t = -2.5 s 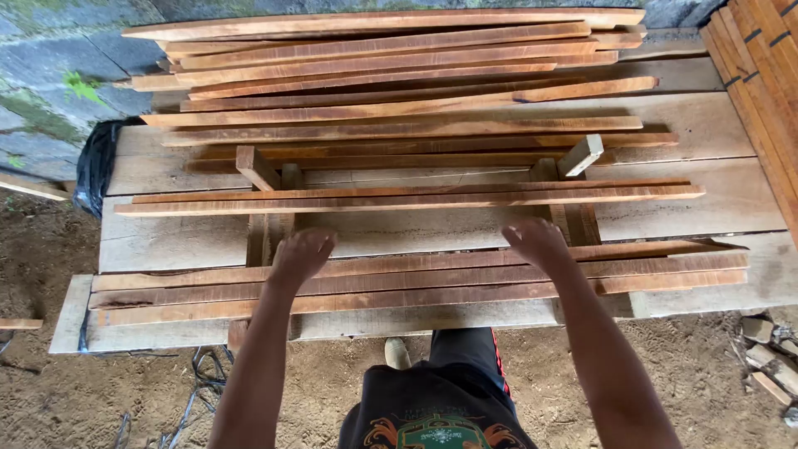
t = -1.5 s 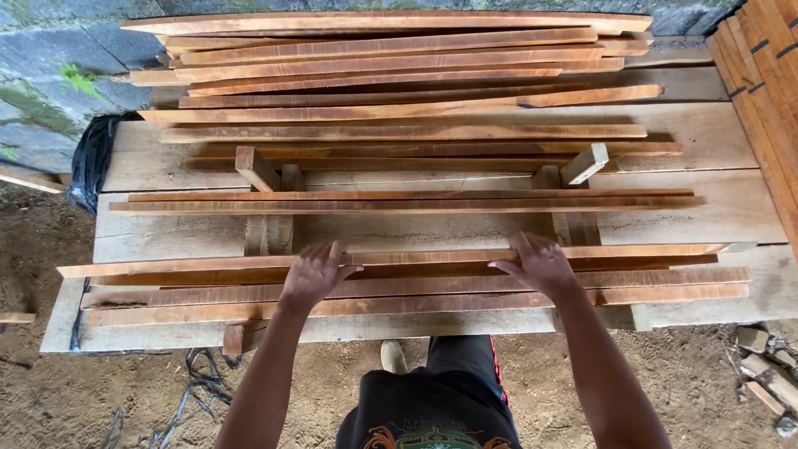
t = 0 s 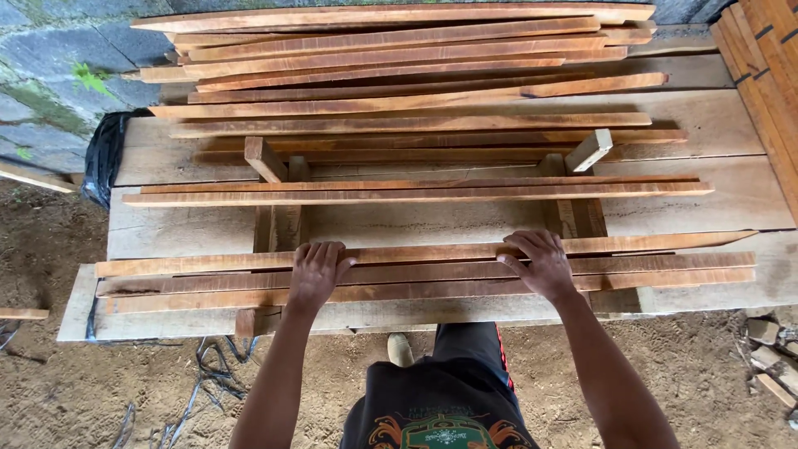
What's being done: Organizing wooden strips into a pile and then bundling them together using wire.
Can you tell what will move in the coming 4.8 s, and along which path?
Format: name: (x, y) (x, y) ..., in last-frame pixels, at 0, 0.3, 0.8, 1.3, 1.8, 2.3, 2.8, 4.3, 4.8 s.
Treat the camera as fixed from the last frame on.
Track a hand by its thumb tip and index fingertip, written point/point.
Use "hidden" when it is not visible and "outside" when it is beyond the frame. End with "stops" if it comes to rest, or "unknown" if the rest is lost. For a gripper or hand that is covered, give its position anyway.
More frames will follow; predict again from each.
long wooden strip: (419, 183) (419, 183) (419, 183) (419, 183) (419, 183) (419, 183) (415, 186) (413, 240) (411, 239)
long wooden strip: (418, 196) (418, 196) (418, 196) (418, 196) (419, 195) (414, 236) (410, 242) hidden hidden
left hand: (353, 257)/(341, 247) (351, 261)/(344, 256) (357, 263)/(338, 253) (334, 251)/(327, 262) (339, 211)/(334, 192) (347, 213)/(333, 226) (333, 199)/(325, 196) (371, 242)/(363, 243) (388, 244)/(376, 237)
right hand: (500, 258)/(505, 242) (504, 256)/(509, 246) (502, 257)/(514, 240) (509, 237)/(521, 244) (508, 212)/(517, 186) (504, 213)/(517, 224) (508, 196)/(518, 181) (498, 236)/(507, 232) (477, 246)/(489, 231)

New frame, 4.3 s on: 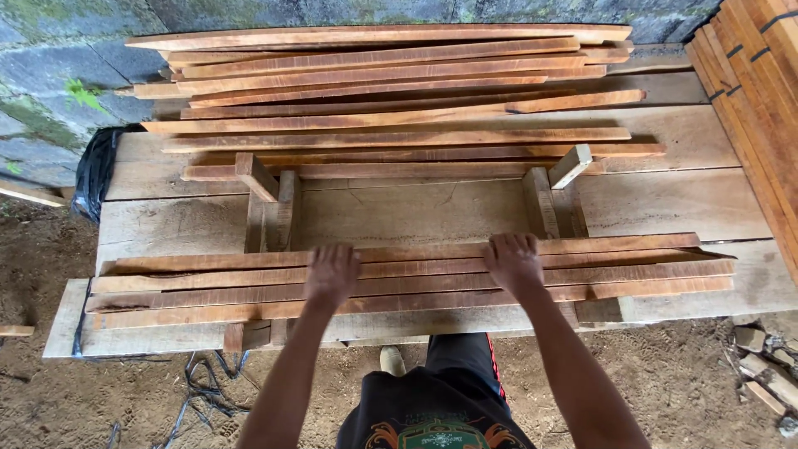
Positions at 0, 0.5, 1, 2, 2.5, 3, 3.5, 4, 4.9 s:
long wooden strip: (401, 253) (399, 252) (403, 253) (409, 249) (415, 248) (409, 241) (408, 234) (403, 228) (400, 206)
left hand: (360, 256)/(351, 257) (377, 258)/(365, 251) (340, 256)/(325, 254) (345, 256)/(337, 249) (387, 250)/(365, 254) (392, 254)/(361, 262) (385, 242)/(369, 225) (359, 243)/(356, 225) (345, 222)/(339, 201)
right hand: (484, 248)/(493, 244) (463, 258)/(475, 243) (488, 254)/(504, 247) (488, 248)/(501, 239) (444, 236)/(478, 252) (441, 235)/(453, 228) (441, 243)/(452, 234) (459, 238)/(458, 213) (477, 213)/(474, 186)

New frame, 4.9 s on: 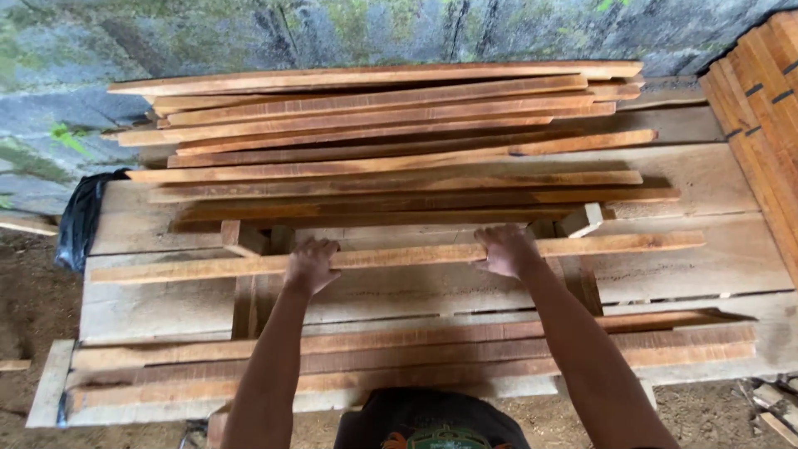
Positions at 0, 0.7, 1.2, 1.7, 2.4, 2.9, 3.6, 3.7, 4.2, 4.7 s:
wooden strip with pointed end: (411, 337) (421, 344) (418, 340) (421, 325) (404, 303) (401, 279) stops
pair of brown wooden strips: (411, 357) (411, 357) (411, 357) (411, 357) (411, 357) (411, 357) (418, 374) (420, 368) (412, 352) (410, 335)
left hand: (341, 272)/(334, 250) (396, 338)/(371, 342) (404, 333)/(372, 338) (388, 340)/(386, 316) (342, 313)/(348, 309) (338, 291)/(348, 285) (385, 364)/(368, 362) (391, 369)/(365, 364) (397, 364)/(367, 360) (375, 348)/(378, 326)
right hand: (482, 262)/(478, 233) (437, 327)/(469, 347) (450, 350)/(452, 322) (451, 330)/(452, 307) (476, 298)/(480, 294) (469, 278)/(478, 278) (437, 351)/(463, 363) (434, 348)/(462, 362) (444, 353)/(445, 330) (440, 340)/(440, 319)

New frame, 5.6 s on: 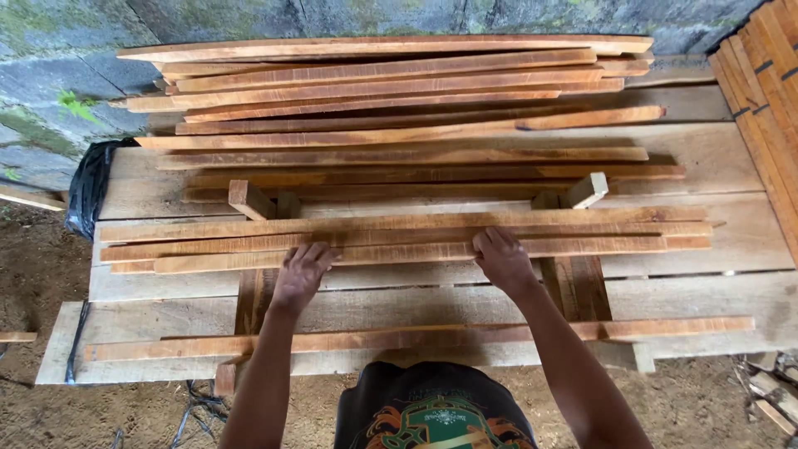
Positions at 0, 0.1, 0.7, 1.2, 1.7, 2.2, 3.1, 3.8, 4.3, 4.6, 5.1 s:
pair of orange wooden strips: (416, 338) (416, 338) (416, 338) (423, 332) (419, 314) (417, 302) (413, 266) (418, 272) stops
left hand: (328, 263)/(333, 260) (329, 266)/(331, 261) (337, 267)/(340, 257) (365, 331)/(357, 326) (364, 331)/(358, 308) (357, 313)/(362, 295) (335, 279)/(345, 276) (359, 285)/(363, 238) (371, 287)/(365, 236) (462, 289)/(448, 233) (552, 279)/(554, 225)
right hand: (478, 255)/(484, 251) (480, 260)/(484, 250) (464, 271)/(482, 250) (449, 324)/(469, 328) (457, 327)/(458, 305) (456, 309)/(454, 292) (476, 265)/(475, 262) (470, 271)/(478, 225) (486, 290)/(486, 232) (534, 292)/(509, 238) (601, 278)/(606, 227)

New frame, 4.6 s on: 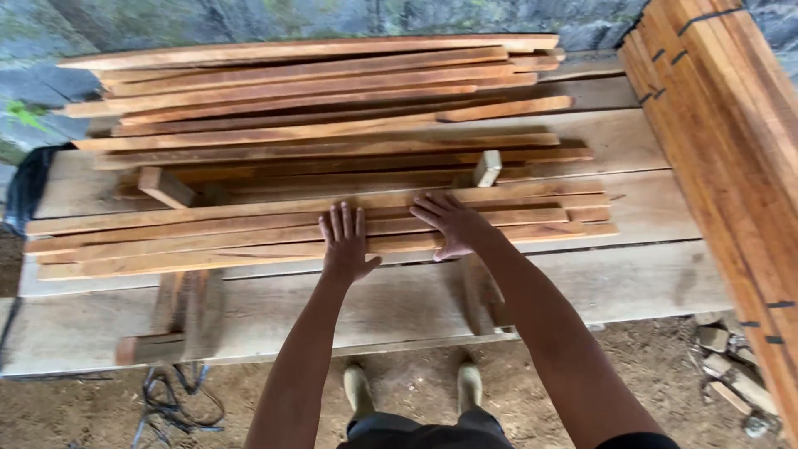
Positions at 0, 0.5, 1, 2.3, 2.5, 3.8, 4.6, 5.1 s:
left hand: (377, 263)/(358, 209) (461, 249)/(456, 196) (455, 248)/(452, 196) (255, 268)/(256, 211) (255, 268)/(255, 213) (137, 279)/(129, 232) (132, 283)/(133, 235) (68, 301)/(41, 281)
right hand: (439, 260)/(412, 209) (502, 244)/(499, 194) (500, 242)/(498, 196) (328, 258)/(312, 209) (327, 257)/(312, 209) (219, 272)/(202, 217) (210, 273)/(201, 220) (177, 275)/(167, 248)

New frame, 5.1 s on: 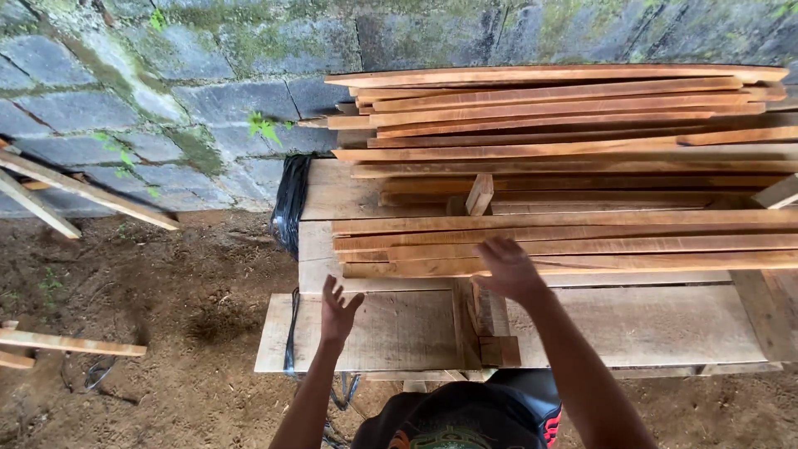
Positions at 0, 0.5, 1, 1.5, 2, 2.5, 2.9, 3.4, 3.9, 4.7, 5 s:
left hand: (365, 298)/(330, 276) (368, 307)/(342, 276) (369, 307)/(341, 275) (385, 308)/(356, 274) (396, 309)/(371, 273) (415, 293)/(405, 273) (417, 283)/(408, 275) (409, 280)/(397, 269) (403, 278)/(388, 268) stops
right hand: (475, 279)/(477, 251) (473, 277)/(472, 259) (473, 274)/(472, 260) (476, 275)/(475, 259) (473, 275)/(471, 261) (445, 278)/(448, 265) (449, 279)/(450, 264) (453, 280)/(452, 261) (464, 280)/(462, 261) stops

